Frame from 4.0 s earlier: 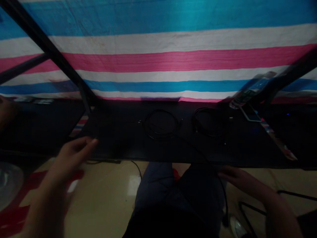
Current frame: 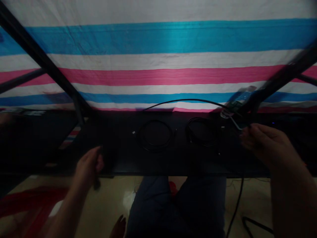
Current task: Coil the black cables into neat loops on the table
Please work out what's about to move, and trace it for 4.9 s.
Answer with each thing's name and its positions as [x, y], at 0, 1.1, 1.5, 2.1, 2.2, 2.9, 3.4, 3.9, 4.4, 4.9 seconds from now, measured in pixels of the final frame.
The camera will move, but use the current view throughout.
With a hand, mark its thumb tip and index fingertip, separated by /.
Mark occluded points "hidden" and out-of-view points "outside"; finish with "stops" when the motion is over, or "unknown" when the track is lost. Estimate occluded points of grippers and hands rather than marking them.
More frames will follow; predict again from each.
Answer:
black cable: [183, 100] [154, 172] [201, 158] [173, 110] [174, 111] [206, 174] [193, 164] [188, 159] [166, 137] [162, 146]
left hand: [101, 149]/[102, 148] [179, 166]/[179, 164] unknown
right hand: [246, 127]/[244, 135] [183, 142]/[178, 144] [187, 138]/[180, 141] [205, 138]/[208, 144] [210, 136]/[211, 140] [178, 133]/[160, 115] [176, 126]/[157, 102] [159, 125]/[142, 104] [198, 136]/[191, 119] [178, 140]/[176, 129]

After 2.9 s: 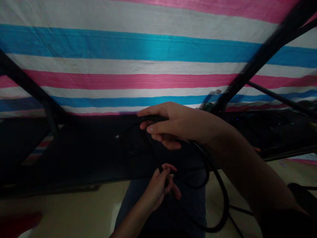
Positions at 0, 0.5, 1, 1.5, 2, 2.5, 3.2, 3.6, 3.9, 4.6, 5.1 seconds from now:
black cable: [186, 169] [174, 160] [166, 157] [141, 138] [142, 147] [131, 150] [143, 141] [142, 144] [143, 140] [145, 137] [169, 128]
left hand: [170, 166]/[174, 169] [159, 168]/[165, 171] [158, 163]/[162, 165] [104, 143]/[105, 144] [123, 142]/[124, 139] [123, 130]/[125, 129] [126, 129]/[128, 127] [130, 126]/[127, 130] [129, 124]/[127, 130] [126, 123]/[127, 125] [150, 121]/[153, 119]
right hand: [148, 131]/[135, 117] [144, 124]/[131, 105] [126, 124]/[111, 106] [171, 133]/[166, 119] [158, 140]/[157, 130] [135, 134]/[130, 131] unknown

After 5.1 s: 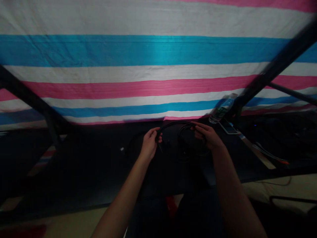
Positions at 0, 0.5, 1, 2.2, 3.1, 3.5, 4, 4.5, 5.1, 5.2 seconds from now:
black cable: [181, 140] [198, 142] [195, 141] stops
black cable: [141, 149] [141, 149] [148, 148] [150, 143] [150, 137] [150, 144] [149, 142] [151, 142] [148, 140] [148, 140]
left hand: [158, 132]/[161, 129] [185, 137]/[185, 129] [151, 130]/[153, 128] [143, 128]/[142, 127] [138, 123]/[139, 127] [144, 127]/[144, 127] [140, 124]/[141, 128] [142, 125]/[142, 129] unknown
right hand: [195, 128]/[191, 123] [208, 129]/[207, 127] [189, 125]/[188, 123] [160, 129]/[159, 130] [164, 127]/[161, 123] [160, 129]/[157, 127] [159, 129]/[157, 128] [160, 129]/[157, 128] [165, 127]/[163, 127] [164, 128]/[162, 128]

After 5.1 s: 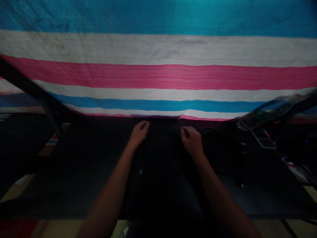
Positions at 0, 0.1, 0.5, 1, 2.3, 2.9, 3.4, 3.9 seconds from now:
black cable: [160, 147] [160, 146] [161, 149] [161, 151] [161, 148] [160, 147] [162, 156] [162, 158]
right hand: [181, 130]/[178, 129] [180, 131]/[177, 130] [172, 136]/[169, 131] [166, 146]/[163, 144] [175, 149]/[179, 145] [175, 133]/[172, 130] [170, 137]/[170, 141] [171, 136]/[169, 143]

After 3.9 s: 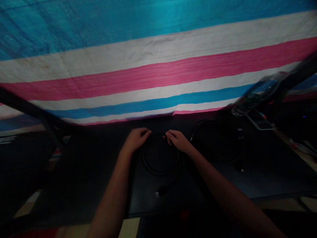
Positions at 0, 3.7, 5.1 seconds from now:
black cable: [160, 155] [174, 217] [98, 196]
left hand: [150, 132]/[151, 134] [166, 232]/[172, 217] unknown
right hand: [166, 133]/[166, 140] [176, 232]/[179, 224] [208, 157]/[219, 160]

